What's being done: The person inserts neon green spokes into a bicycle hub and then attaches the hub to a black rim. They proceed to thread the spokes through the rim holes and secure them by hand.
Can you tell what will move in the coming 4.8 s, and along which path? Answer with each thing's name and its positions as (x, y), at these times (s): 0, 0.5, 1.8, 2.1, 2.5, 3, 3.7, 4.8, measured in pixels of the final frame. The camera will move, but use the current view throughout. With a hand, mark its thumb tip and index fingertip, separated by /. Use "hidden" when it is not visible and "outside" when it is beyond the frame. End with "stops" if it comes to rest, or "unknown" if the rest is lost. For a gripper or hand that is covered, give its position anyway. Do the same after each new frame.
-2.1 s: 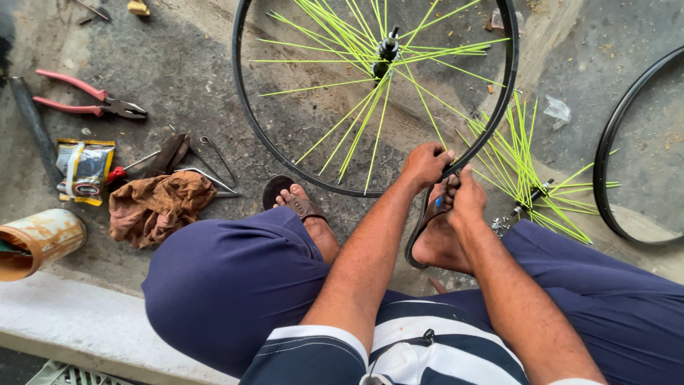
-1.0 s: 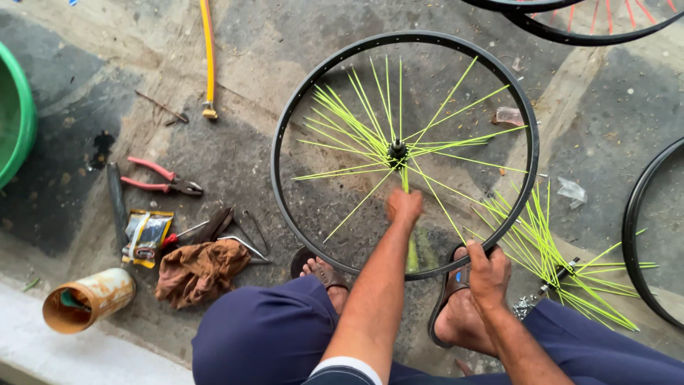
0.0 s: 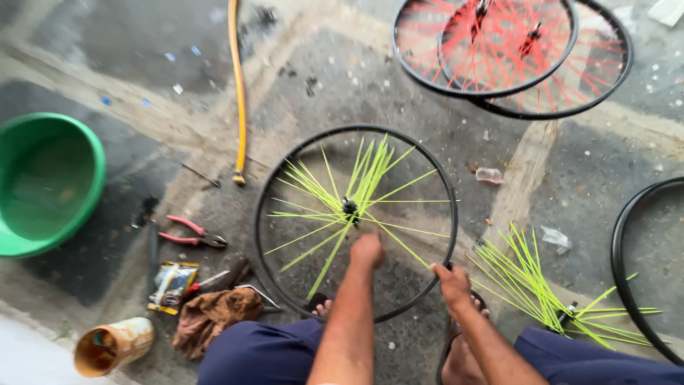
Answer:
black bicycle wheel with neon green spokes: (354, 217) (373, 222) (369, 219) (368, 219) (367, 218) (368, 222) (353, 220) (359, 212)
left hand: (379, 245)/(377, 234) (357, 258)/(347, 253) (346, 225)/(345, 223) (339, 226)/(338, 225) (347, 230)/(337, 221) (401, 256)/(403, 259) (425, 275)/(424, 280) (432, 266)/(427, 268)
right hand: (435, 266)/(436, 275) (455, 261)/(463, 266) (451, 268)/(459, 273) (450, 266)/(458, 272) (449, 266)/(456, 274) (449, 266)/(457, 272) (476, 273)/(472, 266) (455, 287)/(456, 281)

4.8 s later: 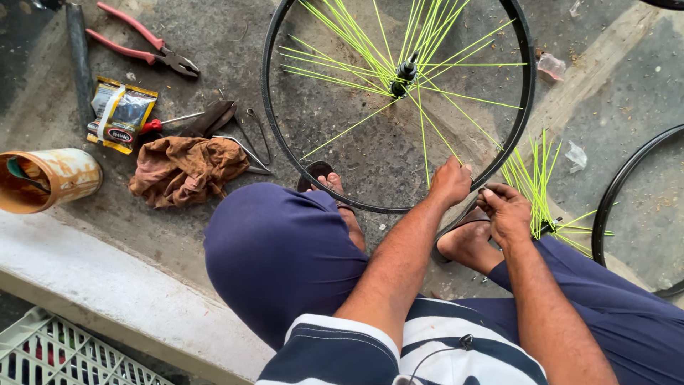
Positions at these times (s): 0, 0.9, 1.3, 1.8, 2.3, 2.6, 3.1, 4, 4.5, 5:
left hand: (470, 166)/(457, 166) (467, 167)/(454, 169) (465, 168)/(452, 171) (463, 171)/(450, 175) (466, 186)/(462, 183) (462, 184)/(457, 182) (458, 187)/(449, 189) stops
right hand: (487, 192)/(487, 186) (473, 193)/(476, 187) (471, 194)/(471, 188) (468, 196)/(467, 190) (466, 195)/(470, 188) (463, 197)/(467, 189) (461, 199)/(465, 192) (458, 205)/(458, 197) (468, 197)/(466, 189) (466, 194)/(464, 191)

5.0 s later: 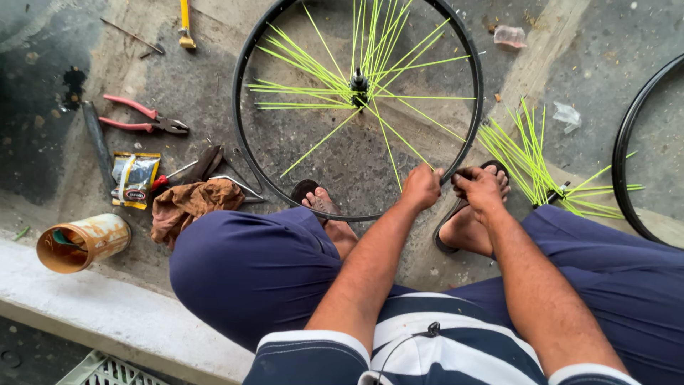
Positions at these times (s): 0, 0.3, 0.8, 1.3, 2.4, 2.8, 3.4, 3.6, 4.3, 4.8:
black bicycle wheel with neon green spokes: (358, 94) (360, 96) (360, 92) (359, 94) (373, 76) (373, 74) (371, 73) (369, 77) (370, 77) (372, 89)
left hand: (441, 170)/(433, 176) (443, 171)/(434, 176) (445, 172)/(440, 175) (442, 170)/(432, 172) (447, 154)/(437, 150) (445, 153)/(437, 149) (447, 162)/(439, 151) (449, 162)/(434, 150) (448, 165)/(437, 151) (445, 166)/(441, 165)
right hand: (455, 177)/(454, 174) (454, 177)/(450, 175) (455, 175)/(451, 173) (455, 172)/(452, 169) (461, 176)/(463, 168) (456, 177)/(456, 170) (454, 175)/(458, 166) (453, 177)/(458, 164) (458, 177)/(456, 166) (463, 162)/(464, 171)

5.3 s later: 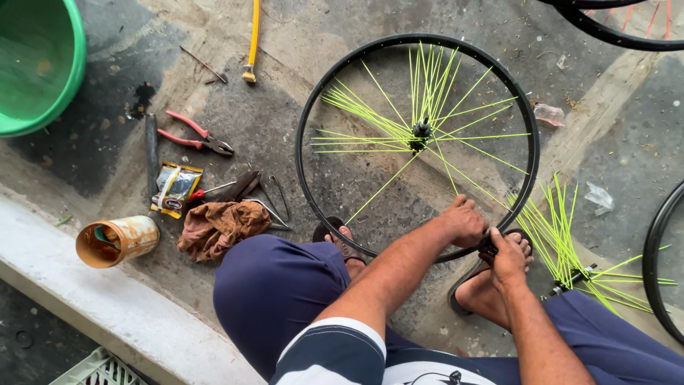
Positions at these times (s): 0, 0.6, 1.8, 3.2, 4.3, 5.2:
black bicycle wheel with neon green spokes: (419, 142) (419, 142) (422, 141) (410, 158) (405, 164) (401, 158)
left hand: (475, 232)/(476, 233) (479, 229)/(477, 231) (461, 186)/(466, 157) (414, 196)/(407, 195) (369, 173)/(346, 166) (456, 237)/(452, 242)
right hand: (497, 230)/(491, 233) (498, 228)/(490, 232) (509, 220)/(503, 229) (502, 214)/(501, 218) (498, 214)/(496, 220) (505, 209)/(504, 210)

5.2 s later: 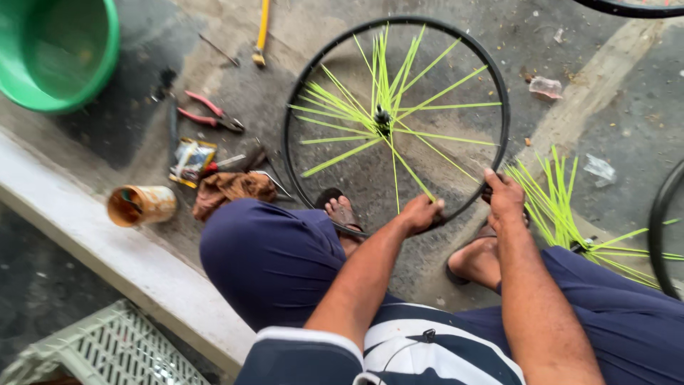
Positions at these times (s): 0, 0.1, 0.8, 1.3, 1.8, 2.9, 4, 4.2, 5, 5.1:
black bicycle wheel with neon green spokes: (389, 126) (385, 122) (385, 117) (390, 113) (391, 112) (386, 111) stops
left hand: (443, 202)/(441, 207) (444, 194)/(444, 200) (464, 179)/(463, 186) (467, 175)/(464, 183) (466, 173)/(464, 182) (471, 179)/(469, 182) (467, 180)/(463, 184) (468, 180)/(459, 187) (448, 182)/(455, 182) (448, 181)/(455, 183)
right hand: (491, 173)/(491, 174) (492, 177)/(493, 173) (499, 185)/(499, 178) (494, 185)/(494, 181) (479, 192)/(482, 185) (471, 189)/(476, 182) (489, 190)/(486, 183) (490, 189)/(488, 183) (477, 190)/(474, 189) (477, 190)/(474, 189)

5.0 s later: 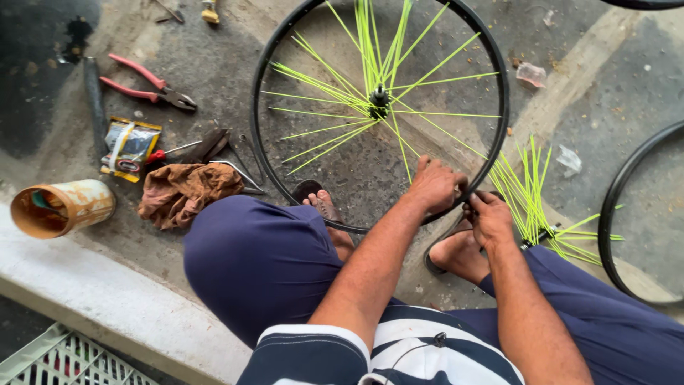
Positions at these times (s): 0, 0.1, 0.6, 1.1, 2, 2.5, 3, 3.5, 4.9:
black bicycle wheel with neon green spokes: (379, 105) (381, 105) (379, 105) (379, 106) (378, 106) (382, 90) (387, 86) stops
left hand: (455, 191)/(460, 190) (456, 190)/(460, 191) (459, 192)/(459, 189) (460, 190)/(458, 189) (444, 177)/(437, 177) (445, 182)/(439, 178) (453, 175)/(444, 172) (453, 175)/(444, 172) (454, 188)/(441, 173)
right hand: (473, 194)/(470, 192) (473, 193)/(469, 192) (473, 194)/(471, 193) (473, 194)/(470, 192) (475, 190)/(474, 186) (483, 181)/(484, 186) (461, 198)/(464, 191) (458, 200)/(459, 192) (456, 202)/(459, 194)

